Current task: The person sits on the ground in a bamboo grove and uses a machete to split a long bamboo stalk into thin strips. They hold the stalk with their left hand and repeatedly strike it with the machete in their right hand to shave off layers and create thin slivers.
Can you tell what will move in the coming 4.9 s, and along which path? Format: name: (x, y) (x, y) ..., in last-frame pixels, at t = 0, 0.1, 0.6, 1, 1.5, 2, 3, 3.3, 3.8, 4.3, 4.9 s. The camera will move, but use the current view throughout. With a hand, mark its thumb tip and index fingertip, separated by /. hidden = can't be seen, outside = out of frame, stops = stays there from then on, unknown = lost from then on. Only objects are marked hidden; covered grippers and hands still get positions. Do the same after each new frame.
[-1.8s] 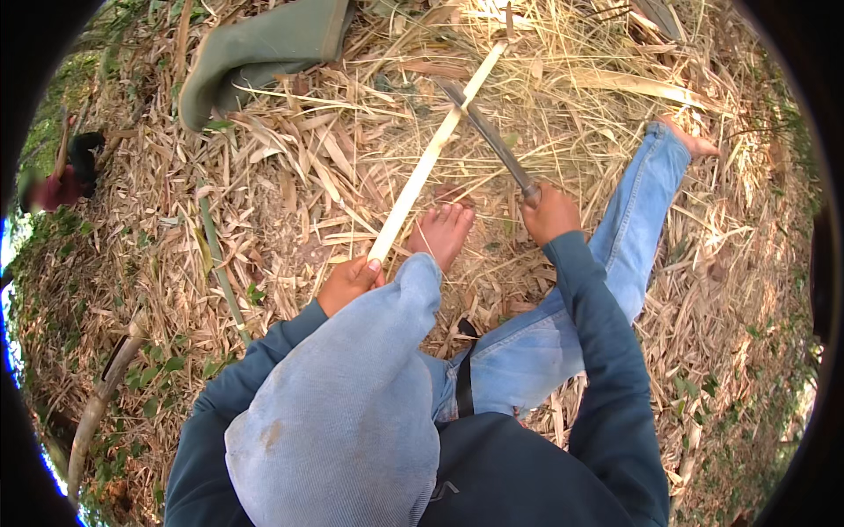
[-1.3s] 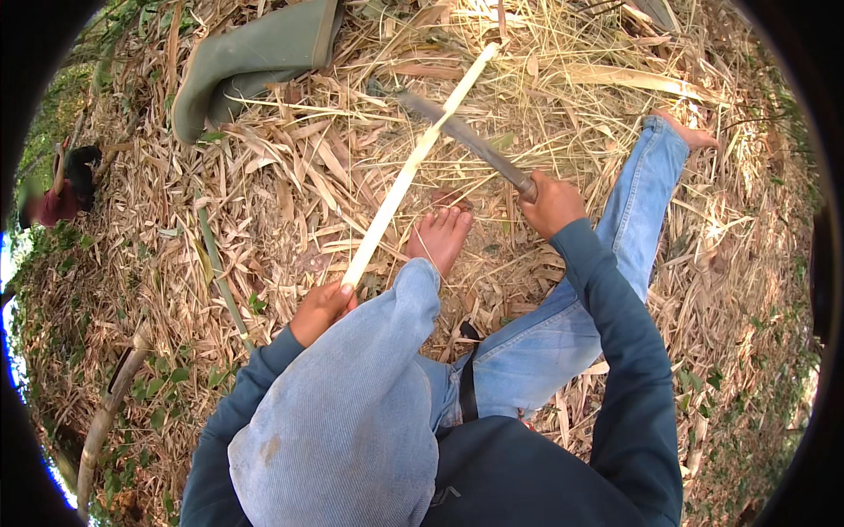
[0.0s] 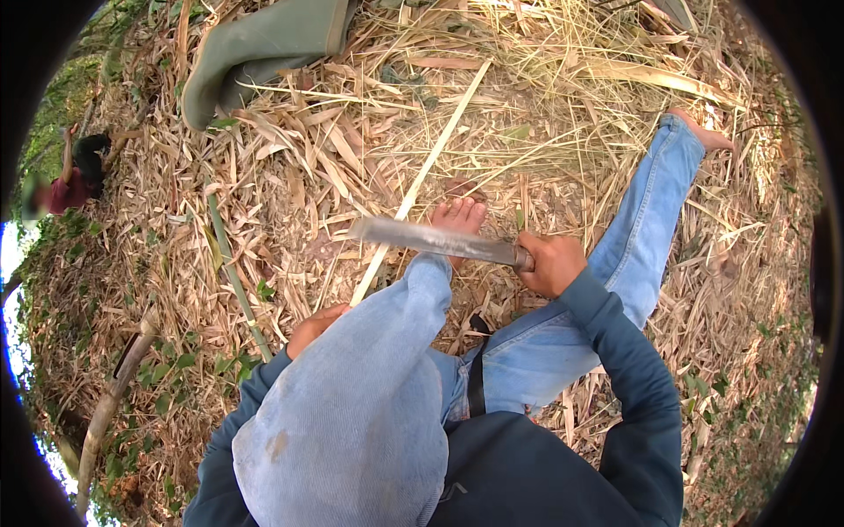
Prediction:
machete: (451, 244) (493, 152) (512, 100) (524, 99) (446, 219) (494, 151) (424, 270) (435, 238) (522, 88) (458, 171) (480, 127)
long flat bamboo strip, green and pale: (417, 184) (418, 185) (406, 193) (408, 189) (414, 176) (416, 180) (415, 172) (414, 172) (407, 183) (406, 176) (402, 174)
left hand: (472, 227)/(474, 207) (472, 224)/(477, 202) (469, 222)/(473, 201) (468, 221)/(477, 201) (465, 224)/(475, 204) (477, 225)/(476, 203) (350, 274)/(362, 290) (344, 284)/(357, 295) (465, 226)/(472, 204) (477, 226)/(474, 206) (473, 218)/(471, 198)
right hand: (523, 253)/(528, 238) (535, 222)/(540, 211) (550, 151)/(559, 149) (554, 154)/(561, 159) (523, 246)/(529, 231) (547, 204)/(552, 196) (503, 276)/(510, 263) (510, 249)/(516, 239) (547, 139)/(554, 143) (507, 227)/(515, 217) (525, 180)/(531, 171)

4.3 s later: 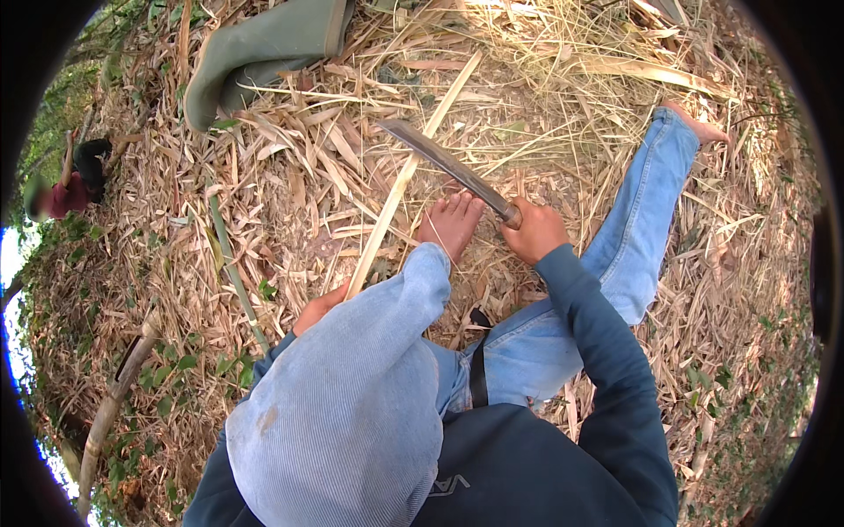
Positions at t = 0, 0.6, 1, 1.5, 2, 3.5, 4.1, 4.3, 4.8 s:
machete: (455, 169) (475, 127) (494, 122) (501, 107) (491, 131) (461, 180) (502, 111) (465, 176) (456, 204)
long flat bamboo strip, green and pale: (405, 177) (401, 174) (404, 171) (388, 189) (402, 193) (401, 194) (404, 197) (404, 186) (405, 183)
right hand: (504, 222)/(511, 212) (521, 177)/(527, 168) (536, 176)/(543, 167) (539, 154)/(547, 151) (527, 187)/(536, 184) (518, 217)/(525, 207) (544, 161)/(550, 161) (518, 227)/(524, 215) (521, 231)/(529, 220)

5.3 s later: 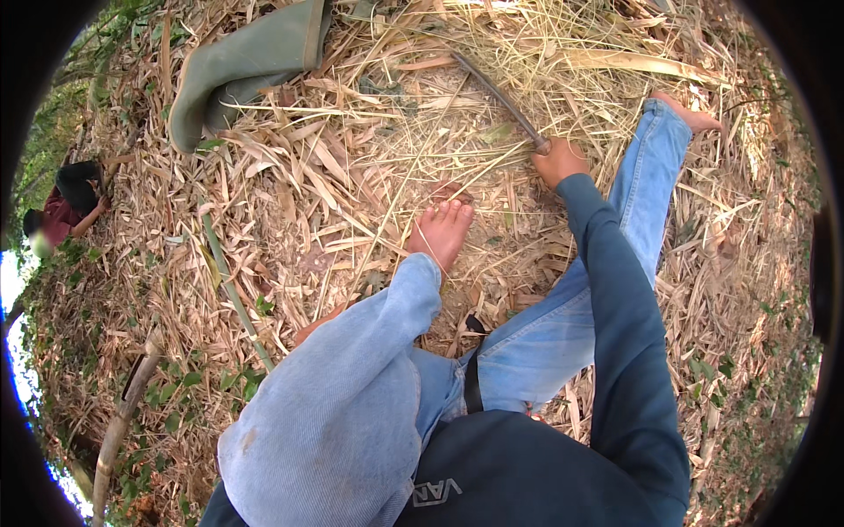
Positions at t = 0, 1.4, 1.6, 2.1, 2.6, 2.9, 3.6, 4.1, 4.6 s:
machete: (505, 101) (447, 184) (442, 216) (497, 106) (457, 219) (460, 158) (440, 206) (496, 110) (454, 196)
right hand: (535, 158)/(540, 158) (505, 222)/(511, 213) (511, 227)/(516, 215) (535, 156)/(540, 155) (526, 226)/(528, 216) (527, 183)/(529, 176) (505, 234)/(513, 221) (529, 161)/(537, 162) (514, 238)/(516, 225)

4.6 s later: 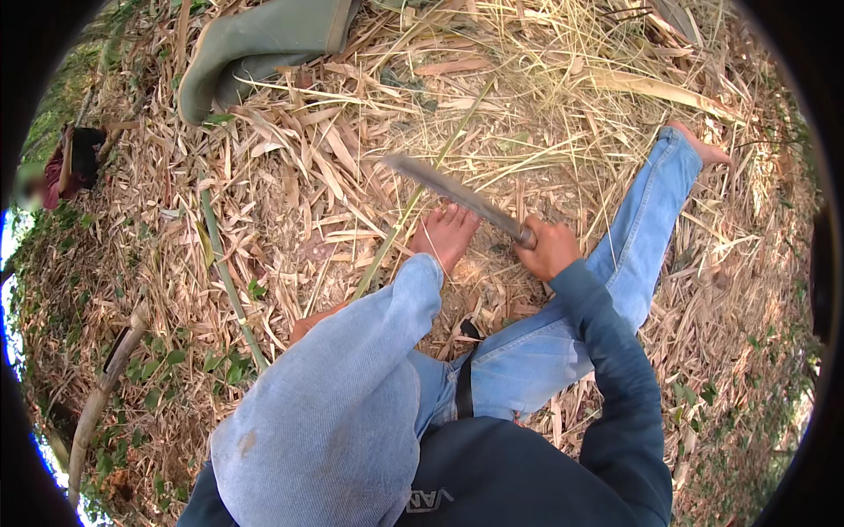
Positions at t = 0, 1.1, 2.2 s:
machete: (464, 196) (434, 253) (495, 144)
right hand: (519, 245)/(522, 233) (499, 290)/(508, 272) (547, 190)/(553, 188)

